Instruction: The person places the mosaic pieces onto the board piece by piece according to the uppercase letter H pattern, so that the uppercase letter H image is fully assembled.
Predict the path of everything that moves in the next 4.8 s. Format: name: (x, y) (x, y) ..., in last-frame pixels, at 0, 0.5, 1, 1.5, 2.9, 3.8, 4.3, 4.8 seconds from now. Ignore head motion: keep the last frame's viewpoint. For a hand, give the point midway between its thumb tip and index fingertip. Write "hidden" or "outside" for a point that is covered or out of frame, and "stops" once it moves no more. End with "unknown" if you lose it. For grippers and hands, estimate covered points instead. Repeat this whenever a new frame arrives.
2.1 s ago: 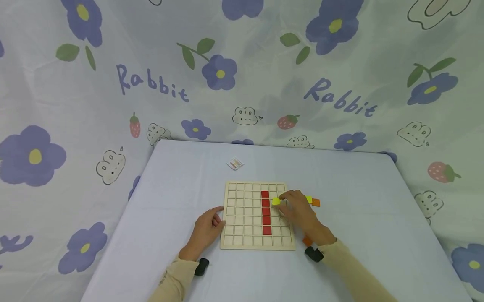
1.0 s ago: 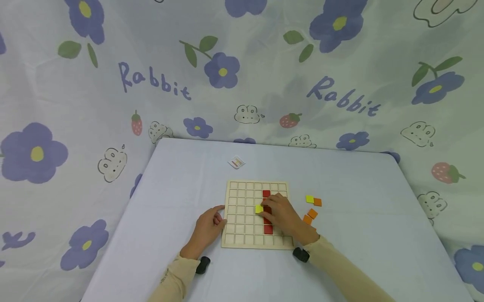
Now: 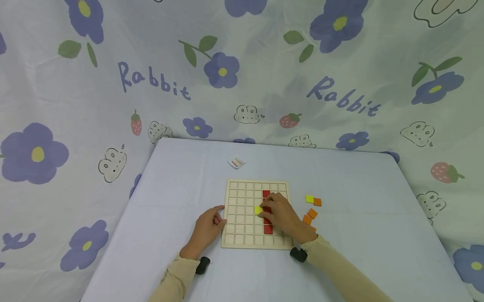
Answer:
yellow square tile: (309, 199) (309, 199) (309, 199) (309, 199) (310, 198) (304, 197) (290, 198) (277, 202)
right hand: (255, 214) (257, 213) (282, 204) (301, 202) (308, 202) (302, 201) (288, 203) (274, 207)

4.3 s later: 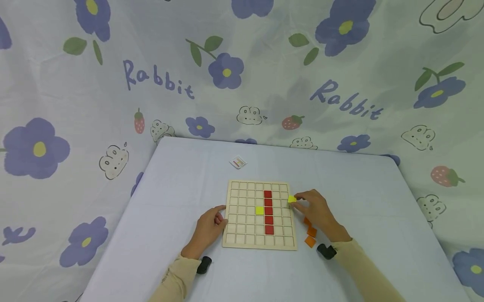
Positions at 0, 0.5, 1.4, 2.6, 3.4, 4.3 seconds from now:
yellow square tile: (292, 199) (279, 203) (253, 208) stops
right hand: (290, 203) (275, 208) (249, 212) (247, 213) (274, 205) (310, 204)

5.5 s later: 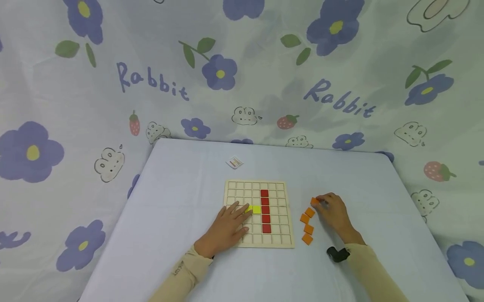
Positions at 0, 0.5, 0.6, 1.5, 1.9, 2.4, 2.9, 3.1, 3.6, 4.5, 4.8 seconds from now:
orange square tile: (315, 201) (314, 201) (314, 200) (312, 200) (304, 198) (284, 193) (260, 189) (249, 190) (241, 190) stops
left hand: (245, 223) (243, 222) (242, 220) (221, 215) stops
right hand: (312, 204) (312, 203) (312, 203) (310, 203) (302, 200) (281, 196) (255, 193) (245, 193) (235, 191) stops

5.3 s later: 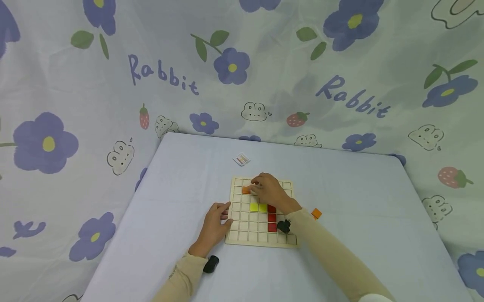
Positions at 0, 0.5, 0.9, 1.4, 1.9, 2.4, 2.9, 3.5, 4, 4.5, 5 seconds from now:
orange square tile: (317, 213) (317, 213) (317, 213) (316, 213) (317, 210) (317, 210) (317, 209) (318, 208) (317, 208) (315, 207) (299, 202)
right hand: (245, 188) (275, 189) (303, 200) (314, 214) (317, 214) (318, 215) (318, 214) (318, 213) (317, 212) (315, 211) (299, 207)

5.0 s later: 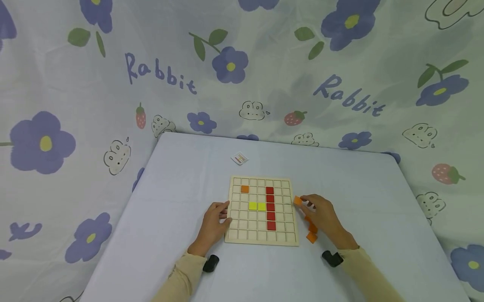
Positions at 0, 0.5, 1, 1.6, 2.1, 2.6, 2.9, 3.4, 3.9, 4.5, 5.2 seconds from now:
orange square tile: (298, 200) (275, 195) (260, 192) (246, 195) stops
right hand: (297, 205) (273, 199) (256, 196) (242, 197) (242, 198) (242, 199) (243, 198) (263, 197) (266, 200) (271, 204) (293, 205)

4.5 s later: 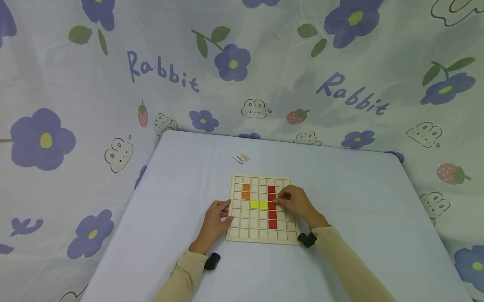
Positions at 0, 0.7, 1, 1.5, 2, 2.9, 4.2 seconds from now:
orange square tile: (311, 216) (311, 216) (311, 216) (311, 216) (312, 210) (313, 208) (288, 199)
right hand: (272, 203) (295, 204) (304, 210) (308, 218) (310, 214) (313, 213) (287, 204)

